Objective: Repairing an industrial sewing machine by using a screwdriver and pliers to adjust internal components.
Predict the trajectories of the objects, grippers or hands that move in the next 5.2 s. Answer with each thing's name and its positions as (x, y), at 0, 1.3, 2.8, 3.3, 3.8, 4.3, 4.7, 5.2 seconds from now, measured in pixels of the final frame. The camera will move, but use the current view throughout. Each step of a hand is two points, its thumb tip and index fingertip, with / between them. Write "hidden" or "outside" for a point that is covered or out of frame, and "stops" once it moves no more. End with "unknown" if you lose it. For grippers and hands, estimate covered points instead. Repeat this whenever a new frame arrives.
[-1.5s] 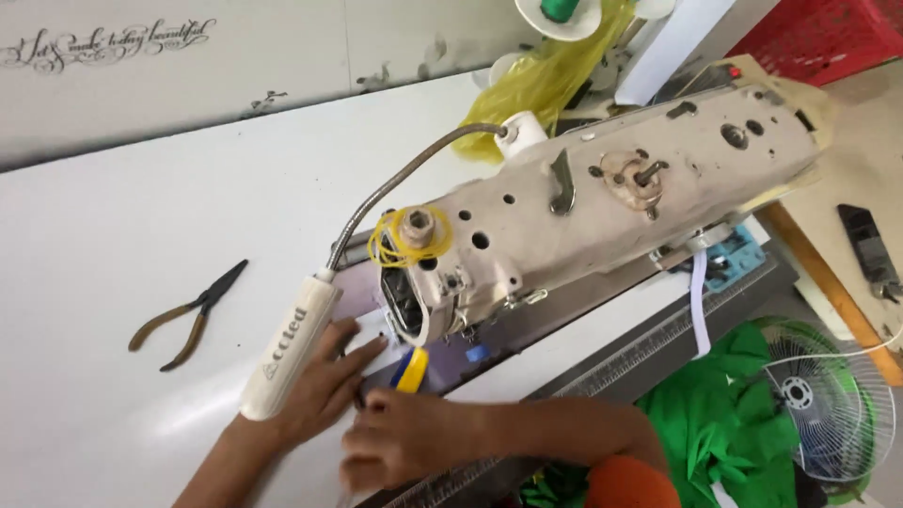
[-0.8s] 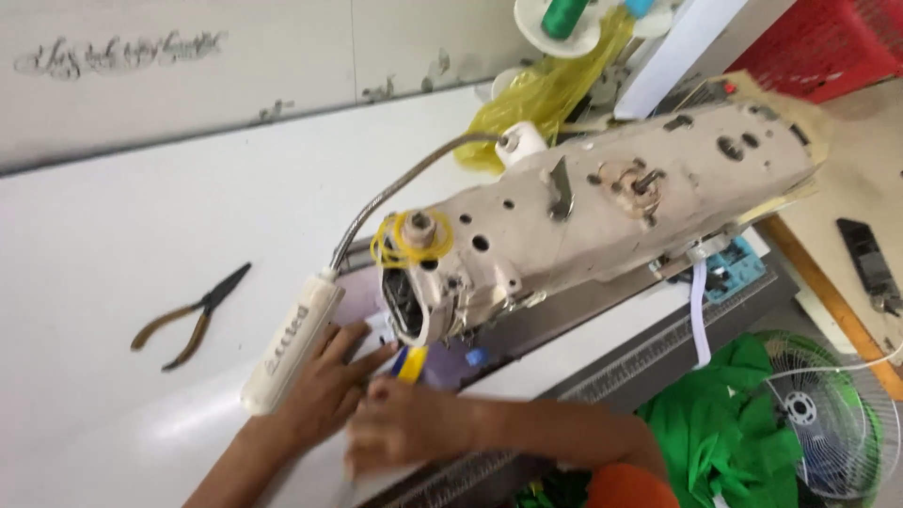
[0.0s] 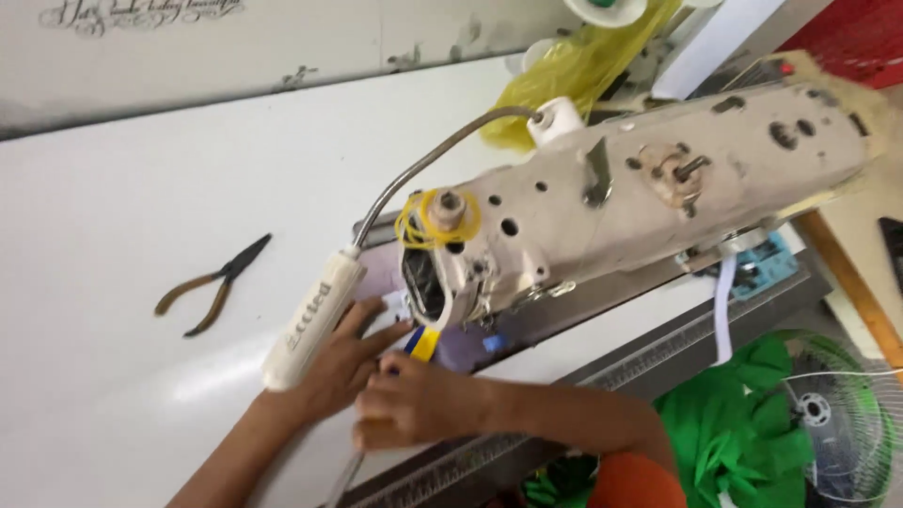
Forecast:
long screwdriver with yellow and blue handle: (422, 344) (415, 350) (404, 371) (403, 353) (409, 365) (459, 396) outside (446, 427)
left hand: (390, 352)/(412, 326) (382, 349)/(408, 327) (366, 355)/(394, 319) (378, 362)/(399, 327) (377, 361)/(402, 326) (363, 362)/(388, 324) (247, 346)/(279, 333) (337, 484)/(356, 437)
right hand: (361, 419)/(361, 430) (355, 431)/(368, 439) (340, 485)/(354, 474) (348, 433)/(358, 450) (353, 455)/(358, 464) (387, 447)/(345, 444) outside (404, 480)/(343, 477)

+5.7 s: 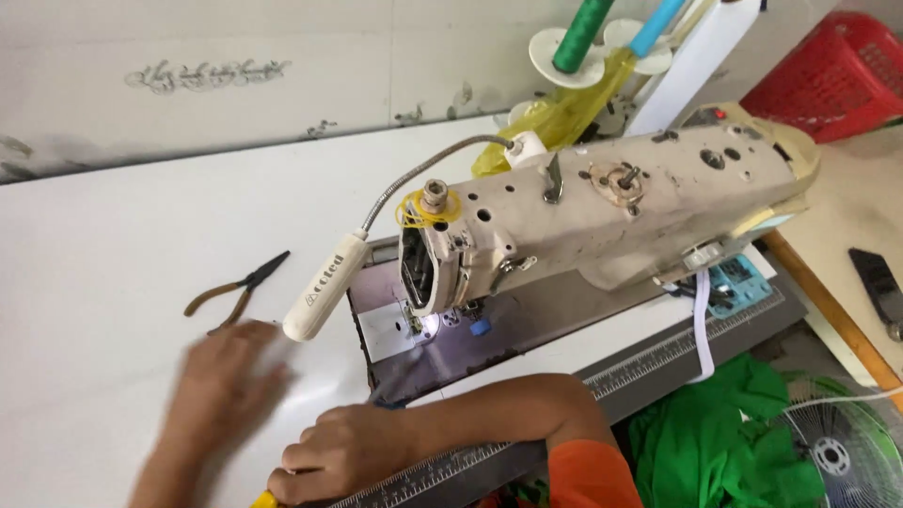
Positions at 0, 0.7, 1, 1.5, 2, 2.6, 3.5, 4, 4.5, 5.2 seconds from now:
long screwdriver with yellow and blue handle: (264, 501) (241, 477) (238, 474) (237, 480) (249, 483) (268, 493) (502, 336) (480, 357) (494, 346) (505, 340)
left hand: (282, 375)/(284, 341) (149, 352)/(144, 333) (70, 359)/(70, 338) (115, 361)/(113, 338) (136, 357)/(134, 337) (136, 360)/(139, 335) (395, 377)/(397, 341) (405, 364)/(410, 329) stops
right hand: (280, 481)/(281, 477) (280, 441)/(276, 432) (275, 435)/(268, 441) (276, 448)/(272, 443) (281, 452)/(273, 449) (282, 484)/(275, 476) (523, 358)/(525, 348) (496, 400)/(499, 404) (516, 385)/(501, 387) (517, 386)/(494, 395)

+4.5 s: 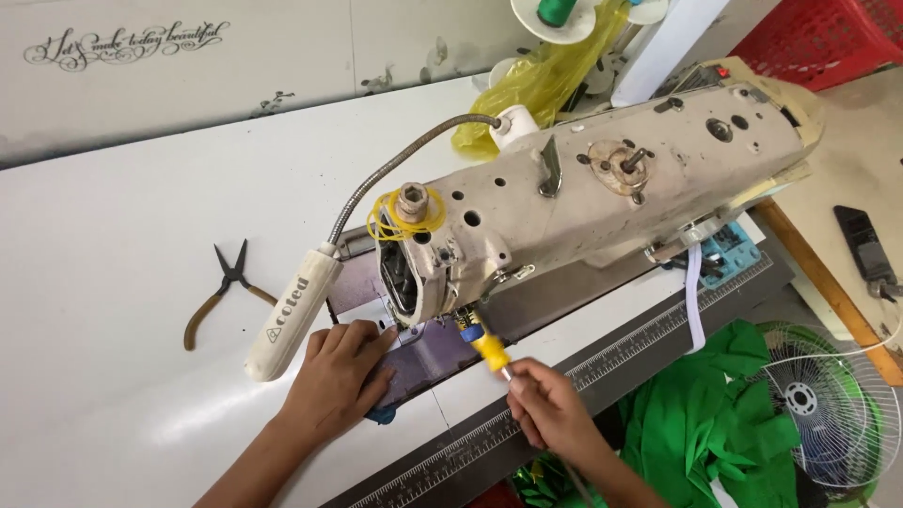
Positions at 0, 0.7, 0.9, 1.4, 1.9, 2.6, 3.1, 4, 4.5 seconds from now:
long screwdriver with yellow and blue handle: (485, 343) (498, 337) (463, 358) (457, 353) (461, 352) (487, 347) (483, 352) (459, 363) (459, 358)
left hand: (388, 373)/(394, 333) (390, 371)/(395, 333) (389, 371)/(396, 334) (392, 361)/(387, 342) (403, 331)/(379, 327) stops
right hand: (511, 385)/(495, 386) (512, 387)/(488, 395) (495, 404)/(476, 414) (488, 397)/(468, 409) (490, 394)/(465, 399) (507, 396)/(478, 394) (500, 398)/(474, 397) (493, 405)/(472, 413) (491, 402)/(474, 414)

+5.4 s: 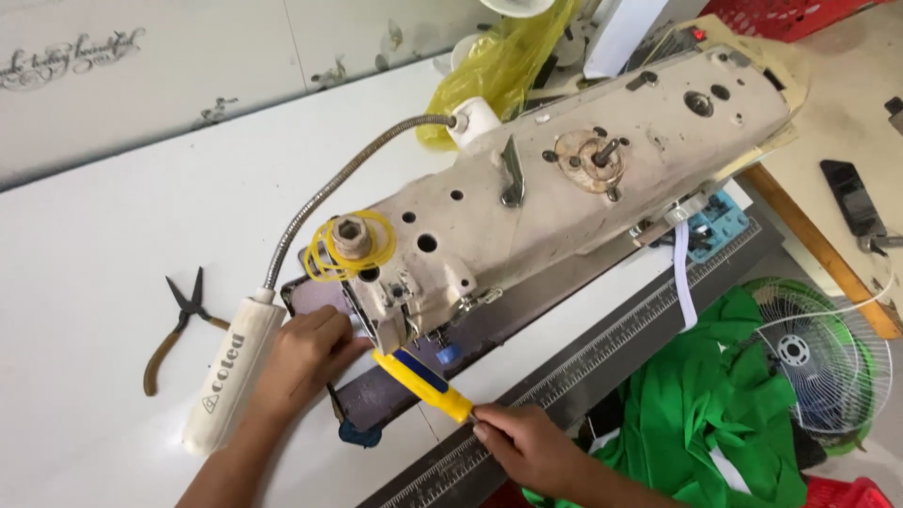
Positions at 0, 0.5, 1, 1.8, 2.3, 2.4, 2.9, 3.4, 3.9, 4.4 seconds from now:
long screwdriver with yellow and blue handle: (425, 385) (432, 362) (436, 367) (428, 399) (428, 400) (433, 425) (435, 364) (433, 372) (432, 372) (415, 414)
left hand: (370, 341)/(342, 346) (372, 342)/(346, 339) (369, 340)/(343, 340) (369, 334)/(343, 338) (367, 336)/(347, 340) (367, 335)/(348, 340) (368, 334)/(350, 337) (367, 334)/(348, 340) (354, 318)/(339, 331) (365, 335)/(351, 333)
right hand: (474, 433)/(469, 441) (489, 391)/(486, 379) (504, 376)/(491, 360) (488, 392)/(486, 380) (491, 396)/(484, 380) (494, 396)/(488, 383) (490, 381)/(487, 362) (492, 384)/(493, 377) (487, 386)/(487, 375) (476, 407)/(470, 383)

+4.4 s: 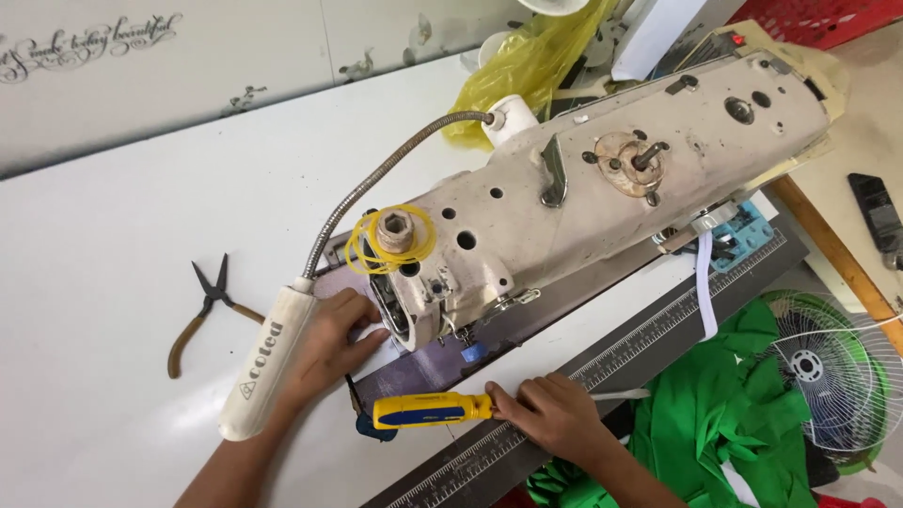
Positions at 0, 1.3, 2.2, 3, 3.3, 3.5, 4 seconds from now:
long screwdriver with yellow and blue handle: (433, 411) (436, 440) (461, 365) (447, 394) (345, 444) (108, 448) (32, 444)
left hand: (386, 329)/(373, 326) (381, 321)/(354, 336) (394, 324)/(359, 334) (379, 341)/(359, 352) (296, 466)/(318, 434) (88, 448)/(111, 419) outside/(33, 460)
right hand: (494, 407)/(489, 383) (495, 427)/(493, 403) (517, 362)/(510, 337) (508, 393)/(505, 377) (454, 439)/(429, 433) (331, 446)/(324, 445) (253, 364)/(189, 375)

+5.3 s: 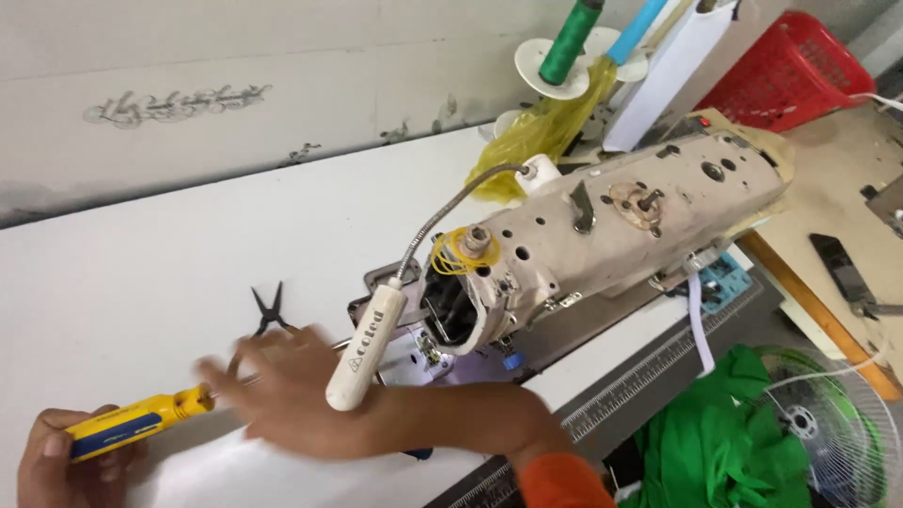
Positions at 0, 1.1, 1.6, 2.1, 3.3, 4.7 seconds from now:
long screwdriver with yellow and blue handle: (138, 421) (81, 467) (144, 439) (165, 432) (159, 453) outside
left hand: (59, 438)/(94, 442) (49, 460)/(76, 469) (483, 294)/(415, 298) (319, 21)/(282, 35) (131, 452)/(153, 463) outside
right hand: (241, 430)/(208, 373) (143, 433)/(104, 440) (112, 498)/(91, 480) (205, 398)/(185, 407) (201, 400)/(199, 398) (223, 453)/(176, 460)

